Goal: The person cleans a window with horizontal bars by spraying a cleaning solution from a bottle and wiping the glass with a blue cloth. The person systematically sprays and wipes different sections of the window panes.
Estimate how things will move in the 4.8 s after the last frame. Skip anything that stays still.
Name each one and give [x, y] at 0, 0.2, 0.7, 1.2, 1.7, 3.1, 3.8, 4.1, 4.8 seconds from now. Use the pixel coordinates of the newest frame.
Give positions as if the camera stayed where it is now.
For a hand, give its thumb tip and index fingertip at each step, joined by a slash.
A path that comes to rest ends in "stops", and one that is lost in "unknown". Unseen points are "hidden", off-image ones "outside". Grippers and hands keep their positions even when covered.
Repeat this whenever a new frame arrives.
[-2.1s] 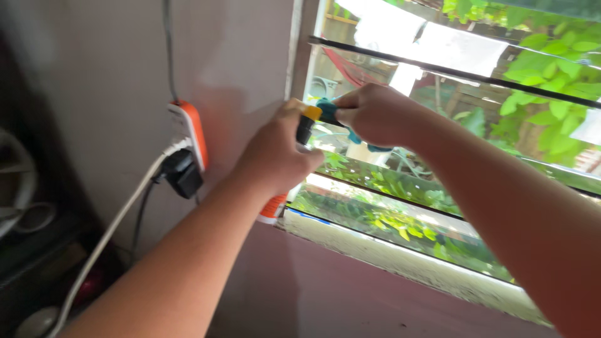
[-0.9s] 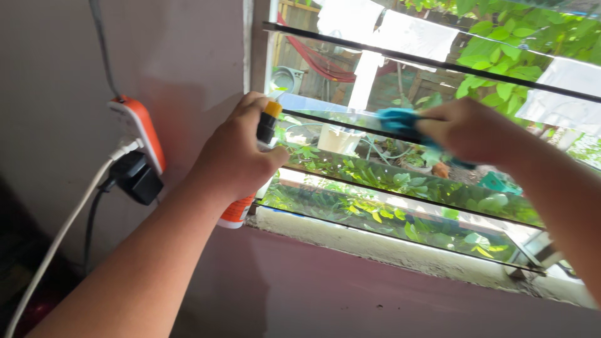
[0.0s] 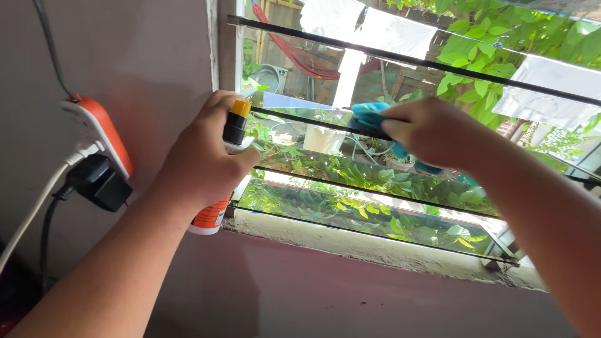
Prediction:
orange spray bottle with yellow nozzle: [222, 173] [223, 173] [266, 179] [277, 176] [353, 192] [374, 207] [374, 198] stops
blue cloth: [390, 131] [443, 140] [439, 134] [469, 140] [508, 144] [589, 153] [577, 145] [565, 147] [585, 158]
left hand: [255, 151]/[245, 102] [255, 151]/[246, 105] [305, 150]/[278, 95] [309, 156]/[291, 100] [384, 171]/[371, 114] [408, 182]/[395, 114] [404, 178]/[396, 111] [403, 182]/[395, 115] [403, 182]/[398, 116]
right hand: [390, 126]/[387, 123] [441, 132]/[439, 128] [444, 129]/[439, 133] [476, 137]/[466, 132] [514, 144]/[498, 147] [596, 159]/outside [593, 152]/[600, 161] [586, 158]/[597, 157] [599, 168]/outside

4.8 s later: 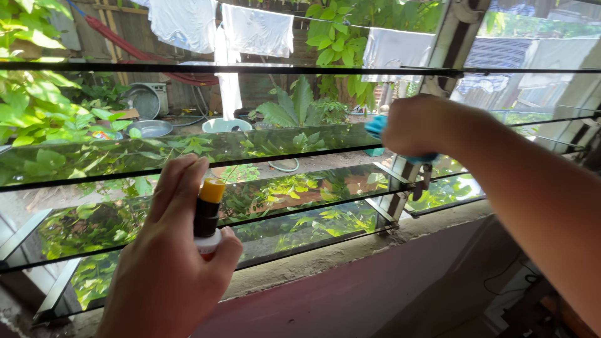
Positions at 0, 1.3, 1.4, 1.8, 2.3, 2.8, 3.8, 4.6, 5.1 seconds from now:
orange spray bottle with yellow nozzle: [195, 270] [192, 271] [188, 272] [192, 269] [195, 271] [193, 275] [184, 272] [177, 277] [182, 279]
blue cloth: [393, 136] [365, 131] [353, 132] [345, 129] [351, 127] [343, 136] [352, 133] [342, 142] [328, 142]
left hand: [229, 231]/[196, 162] [225, 234]/[192, 155] [224, 233]/[191, 156] [226, 233]/[195, 158] [229, 234]/[196, 164] [228, 242]/[194, 164] [221, 242]/[186, 163] [210, 237]/[175, 163] [218, 241]/[182, 163]
right hand: [402, 143]/[418, 144] [351, 127]/[350, 112] [342, 131]/[337, 121] [335, 130]/[342, 127] [338, 127]/[330, 115] [332, 131]/[332, 132] [339, 129]/[342, 133] [330, 140]/[325, 138] [314, 143]/[314, 143]

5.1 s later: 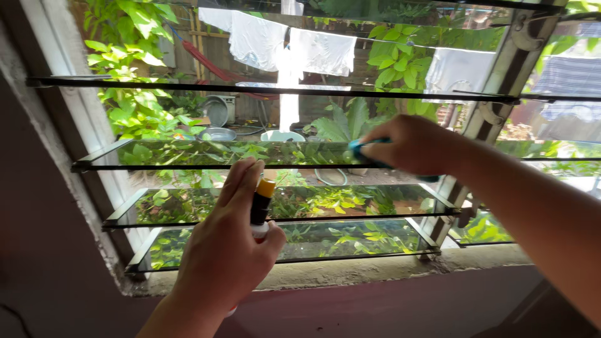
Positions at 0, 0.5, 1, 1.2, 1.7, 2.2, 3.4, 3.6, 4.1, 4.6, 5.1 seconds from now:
orange spray bottle with yellow nozzle: [246, 252] [248, 250] [249, 249] [248, 252] [247, 251] [253, 254] [256, 253] [254, 252] [255, 254] [259, 252] [255, 257]
blue cloth: [383, 154] [385, 157] [382, 159] [412, 159] [409, 160] [404, 157] [368, 157] [368, 162] [370, 160] [354, 162] [358, 156]
left hand: [277, 226]/[257, 158] [275, 223]/[256, 157] [279, 223]/[255, 160] [280, 227]/[255, 159] [277, 229]/[254, 161] [281, 230]/[256, 160] [284, 233]/[260, 163] [283, 228]/[258, 158] [284, 229]/[259, 159] [289, 230]/[266, 161] [284, 233]/[262, 164]
right hand: [369, 153]/[369, 154] [374, 157]/[372, 154] [367, 160]/[370, 163] [386, 154]/[386, 158] [390, 152]/[389, 153] [380, 151]/[380, 157] [338, 153]/[340, 154] [346, 157]/[348, 155] [344, 154]/[351, 156] [332, 157]/[336, 155] [347, 156]/[346, 151]

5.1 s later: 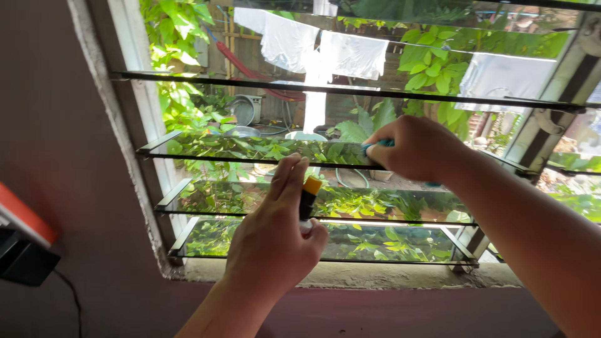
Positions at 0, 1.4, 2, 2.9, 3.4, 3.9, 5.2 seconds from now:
orange spray bottle with yellow nozzle: [290, 246] [280, 245] [160, 232] [157, 236] stops
blue cloth: [391, 155] [349, 152] [342, 148] [379, 158] [359, 159] [338, 156] [301, 152]
left hand: [319, 225]/[299, 157] [305, 229]/[287, 161] [187, 202]/[153, 145] [180, 215]/[157, 152] [176, 217]/[153, 154] [175, 218]/[152, 154] [183, 215]/[152, 153]
right hand: [380, 155]/[379, 150] [327, 149]/[327, 144] [317, 149]/[322, 133] [358, 158]/[358, 153] [341, 157]/[343, 152] [320, 157]/[319, 150] [281, 153]/[282, 145]

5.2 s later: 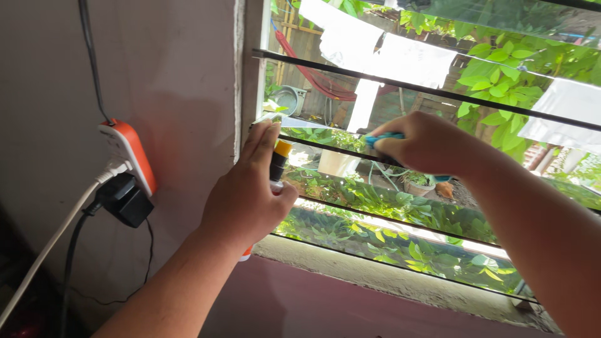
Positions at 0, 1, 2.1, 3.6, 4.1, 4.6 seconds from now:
orange spray bottle with yellow nozzle: [263, 203] [258, 197] [239, 204] [249, 208] [254, 213] [330, 223]
blue cloth: [396, 150] [351, 134] [294, 146] [441, 159] [470, 170] [461, 159]
left hand: [288, 186]/[273, 122] [278, 184]/[266, 123] [263, 190]/[239, 128] [271, 191]/[253, 128] [285, 192]/[273, 127] [351, 208]/[339, 137]
right hand: [378, 147]/[375, 140] [335, 128]/[331, 122] [259, 124]/[258, 124] [425, 150]/[422, 155] [463, 161]/[460, 161] [446, 152]/[446, 156]

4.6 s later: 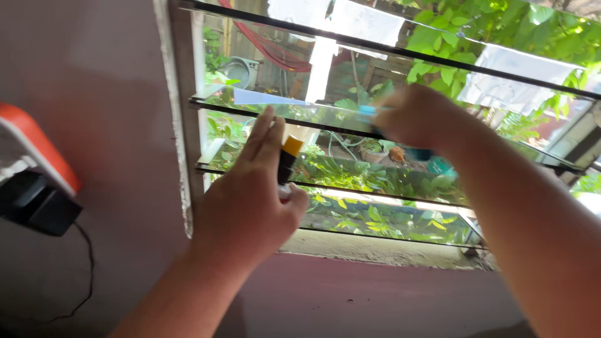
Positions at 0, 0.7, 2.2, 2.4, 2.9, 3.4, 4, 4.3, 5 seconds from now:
orange spray bottle with yellow nozzle: [269, 210] [312, 204] [357, 239] [379, 235] [439, 252] [480, 229] [497, 236] [499, 231] [457, 215]
blue cloth: [393, 126] [524, 142] [540, 220] [570, 234] outside outside outside outside [579, 283]
left hand: [288, 192]/[267, 117] [342, 187]/[330, 122] [398, 212]/[388, 145] [422, 220]/[421, 153] [480, 212]/[452, 171] [512, 180]/[468, 158] [542, 209]/[501, 170] [546, 206]/[506, 166] [502, 192]/[456, 142]
right hand: [378, 120]/[380, 124] [510, 140]/[510, 133] [560, 191]/[519, 177] [584, 208]/[534, 197] outside/[583, 237] outside/[592, 248] outside/[579, 252] outside/[589, 250] [592, 251]/[558, 245]

